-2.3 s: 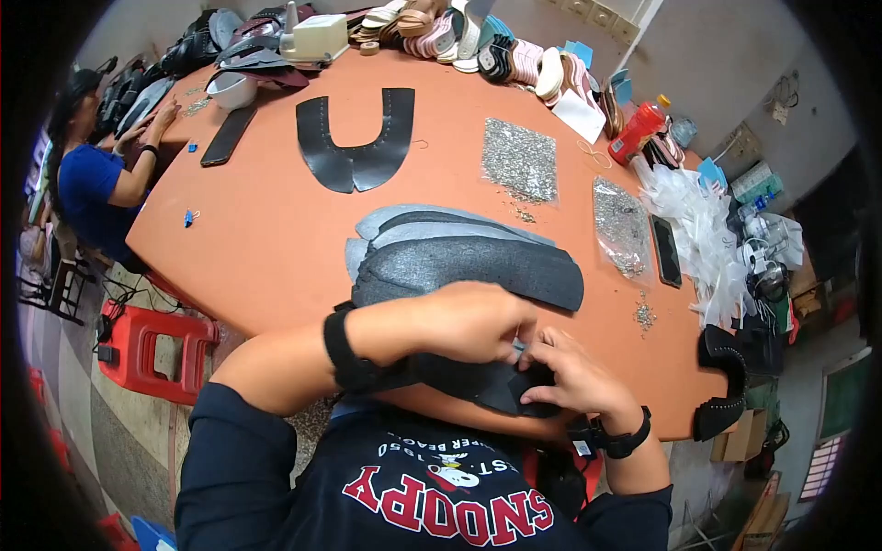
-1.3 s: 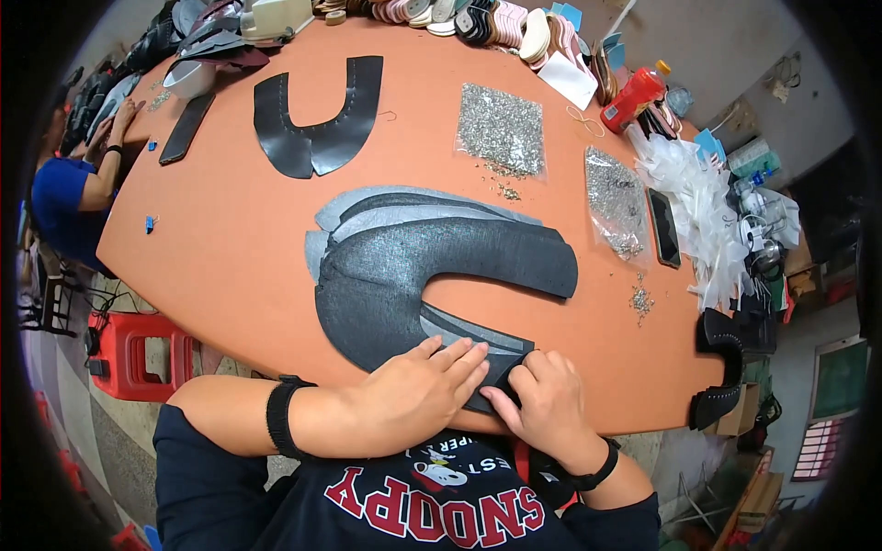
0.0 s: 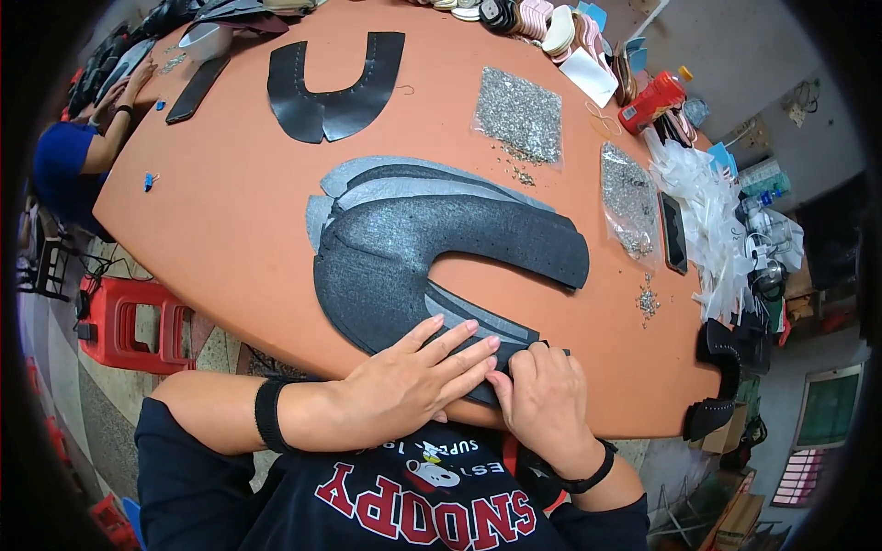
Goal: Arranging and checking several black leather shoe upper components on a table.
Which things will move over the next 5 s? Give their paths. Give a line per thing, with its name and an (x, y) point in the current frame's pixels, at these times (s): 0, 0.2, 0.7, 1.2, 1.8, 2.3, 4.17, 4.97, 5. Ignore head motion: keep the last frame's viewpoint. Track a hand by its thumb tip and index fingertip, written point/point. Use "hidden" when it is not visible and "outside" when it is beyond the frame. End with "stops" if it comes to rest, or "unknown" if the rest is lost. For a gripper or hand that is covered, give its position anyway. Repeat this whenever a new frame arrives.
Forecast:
left hand: (446, 419)/(486, 363) (447, 423)/(489, 362) (446, 423)/(497, 368) (459, 428)/(505, 371) (460, 426)/(510, 380) (459, 423)/(506, 379) (477, 414)/(523, 387) (517, 413)/(536, 352) (518, 412)/(533, 357)
right hand: (504, 376)/(518, 375) (505, 372)/(518, 373) (515, 375)/(524, 375) (510, 370)/(533, 377) (518, 374)/(534, 383) (534, 384)/(551, 397) (547, 376)/(563, 377) (580, 370)/(569, 363) (580, 369)/(568, 362)

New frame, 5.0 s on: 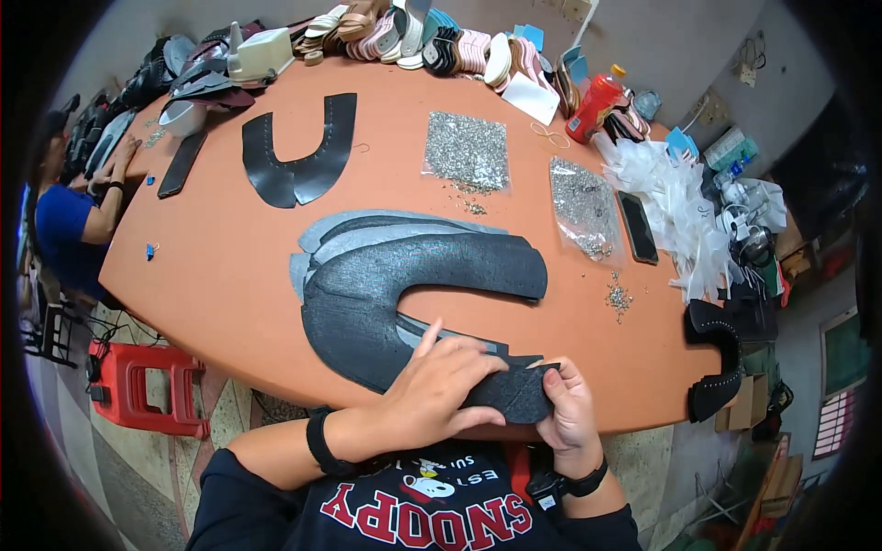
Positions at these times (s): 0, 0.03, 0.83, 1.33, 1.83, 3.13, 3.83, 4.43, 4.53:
glossy black U-shaped leather shoe upper with eyelets: (294, 182) (294, 182) (295, 172) (303, 168) (253, 212) (203, 186) (216, 191) stops
left hand: (496, 419)/(501, 361) (496, 418)/(500, 366) (301, 208)/(293, 185) (324, 202)/(322, 189) (247, 207)/(253, 210) (254, 169)/(244, 149) (285, 147)/(284, 148) (309, 139)/(309, 142) (311, 135)/(311, 138)
right hand: (551, 372)/(539, 367) (550, 371)/(538, 367) (528, 362)/(527, 350) (521, 364)/(518, 354) stops

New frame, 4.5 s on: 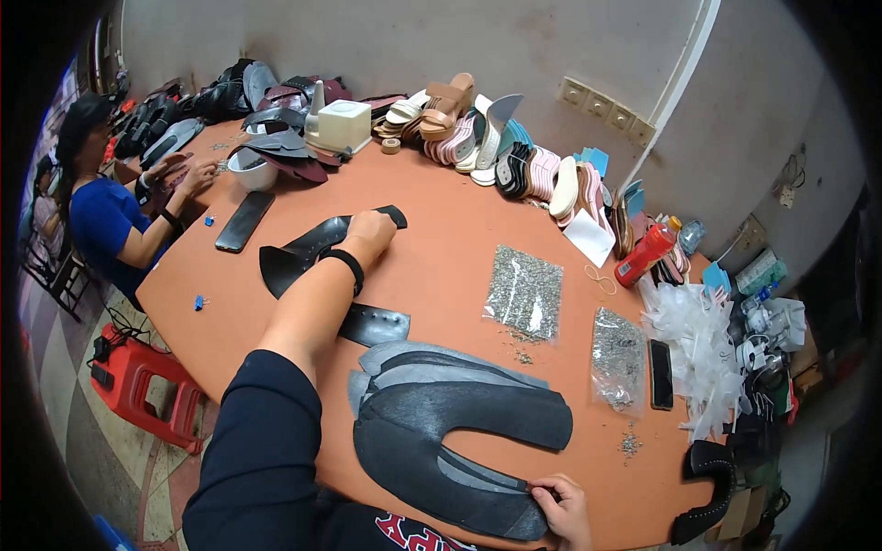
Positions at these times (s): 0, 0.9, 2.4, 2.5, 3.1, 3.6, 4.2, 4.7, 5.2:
black U-shaped leather shoe upper with matte textured face: (405, 424) (405, 429) (405, 427) (404, 426) (406, 426) (430, 439) stops
glossy black U-shaped leather shoe upper with eyelets: (284, 264) (300, 264) (339, 231) (331, 236) stops
small dark thread scrap: (447, 336) (447, 336) (447, 336) (447, 336) (447, 336) (493, 336) (557, 465) hidden hidden
left hand: (380, 236)/(379, 238) (299, 249)/(283, 249) (346, 213)/(353, 197) (336, 221)/(343, 205) (423, 308)/(423, 298) (486, 351)/(484, 345) (546, 461)/(560, 456) (494, 429)/(503, 424) (439, 393)/(446, 388)
right hand: (535, 489)/(532, 484) (536, 489)/(534, 484) (534, 489)/(534, 484) (536, 489)/(535, 484) (540, 490)/(539, 484) (567, 485)/(569, 474) (548, 469)/(565, 460) (731, 376)/(731, 372) (719, 381)/(724, 373)

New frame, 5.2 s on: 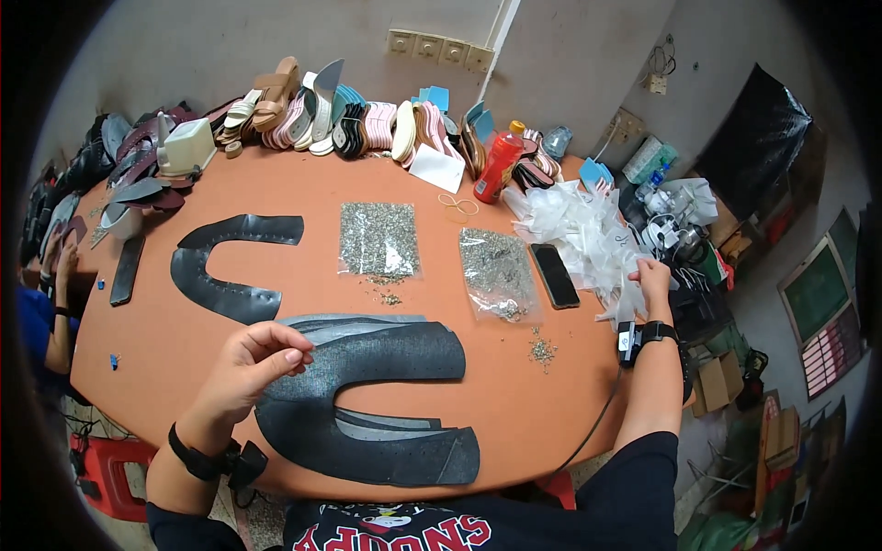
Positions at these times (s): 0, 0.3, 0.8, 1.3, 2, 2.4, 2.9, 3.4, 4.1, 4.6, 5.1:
black U-shaped leather shoe upper with matte textured face: (303, 399) (303, 399) (296, 438) (290, 433) (280, 392) (280, 380) (277, 381) (274, 382) (273, 385) (278, 382) (270, 382)
left hand: (297, 352)/(304, 346) (291, 359)/(293, 326) (345, 408)/(357, 358) (372, 390)/(377, 346) (358, 305)/(356, 273) (346, 303)/(342, 274) (350, 311)/(348, 284) (351, 315)/(356, 297) (358, 325)/(365, 305) (348, 306)/(347, 284) (349, 308)/(349, 284)
right hand: (635, 267)/(638, 259) (645, 274)/(646, 261) (450, 395)/(442, 331) (448, 378)/(444, 326) (398, 289)/(399, 285) (383, 291)/(387, 288) (380, 294)/(380, 297) (375, 301)/(375, 302) (376, 306)/(381, 288) (401, 299)/(400, 294) (369, 311)/(365, 306)

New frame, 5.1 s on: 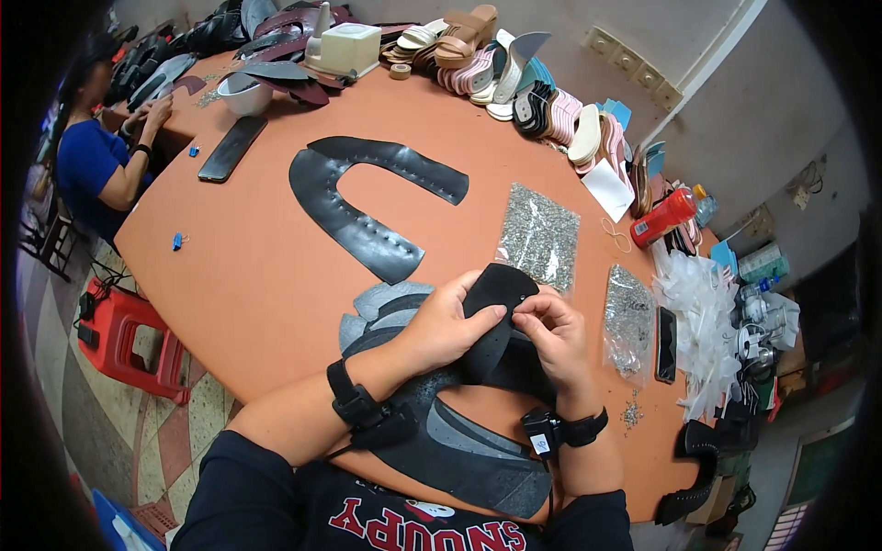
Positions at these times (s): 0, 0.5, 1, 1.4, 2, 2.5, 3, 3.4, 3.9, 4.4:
black U-shaped leather shoe upper with matte textured face: (426, 387) (423, 389) (427, 386) (422, 389) (441, 418) stops
left hand: (505, 310)/(508, 282) (504, 320)/(509, 290) (501, 305)/(501, 287) (495, 313)/(512, 283) (531, 330)/(554, 293) (523, 339)/(551, 309) (521, 333)/(527, 305) (514, 340)/(538, 315) (519, 334)/(523, 305) (520, 336)/(525, 307)
right hand: (516, 317)/(515, 311) (518, 310)/(538, 298) (535, 299)/(541, 299) (549, 300)/(550, 292) (546, 324)/(550, 315) (535, 320)/(551, 298) (529, 335)/(532, 310) (531, 332)/(533, 306) (528, 339)/(529, 316) (524, 341)/(524, 318)

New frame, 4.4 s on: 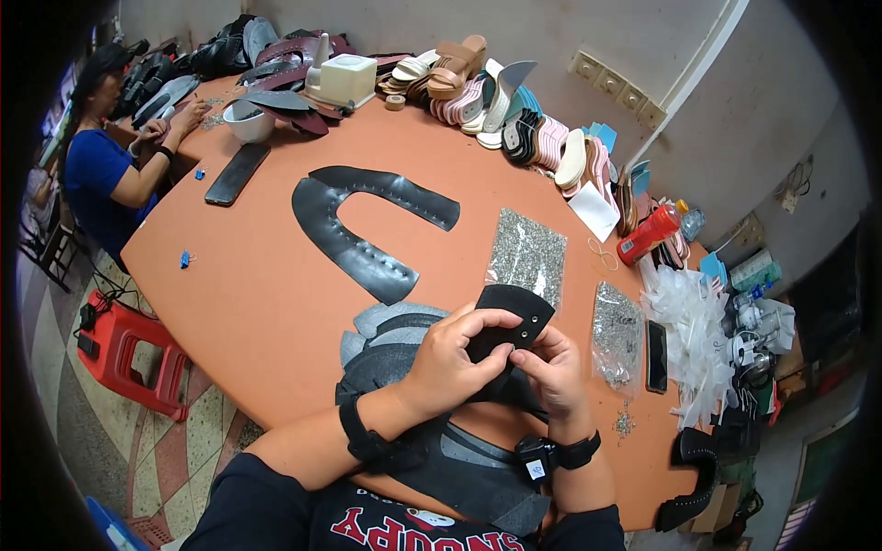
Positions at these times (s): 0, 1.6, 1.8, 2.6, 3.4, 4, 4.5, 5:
left hand: (508, 348)/(511, 321) (496, 344)/(511, 300) (497, 348)/(514, 305) (496, 348)/(515, 319) (489, 343)/(505, 304) (493, 348)/(514, 309) (496, 352)/(520, 316) (497, 361)/(528, 318)
right hand: (512, 353)/(513, 333) (523, 348)/(524, 339) (516, 349)/(517, 341) (563, 309)/(559, 304) (537, 330)/(541, 329) (512, 355)/(514, 353) (510, 357)/(512, 356) (519, 358)/(533, 336)

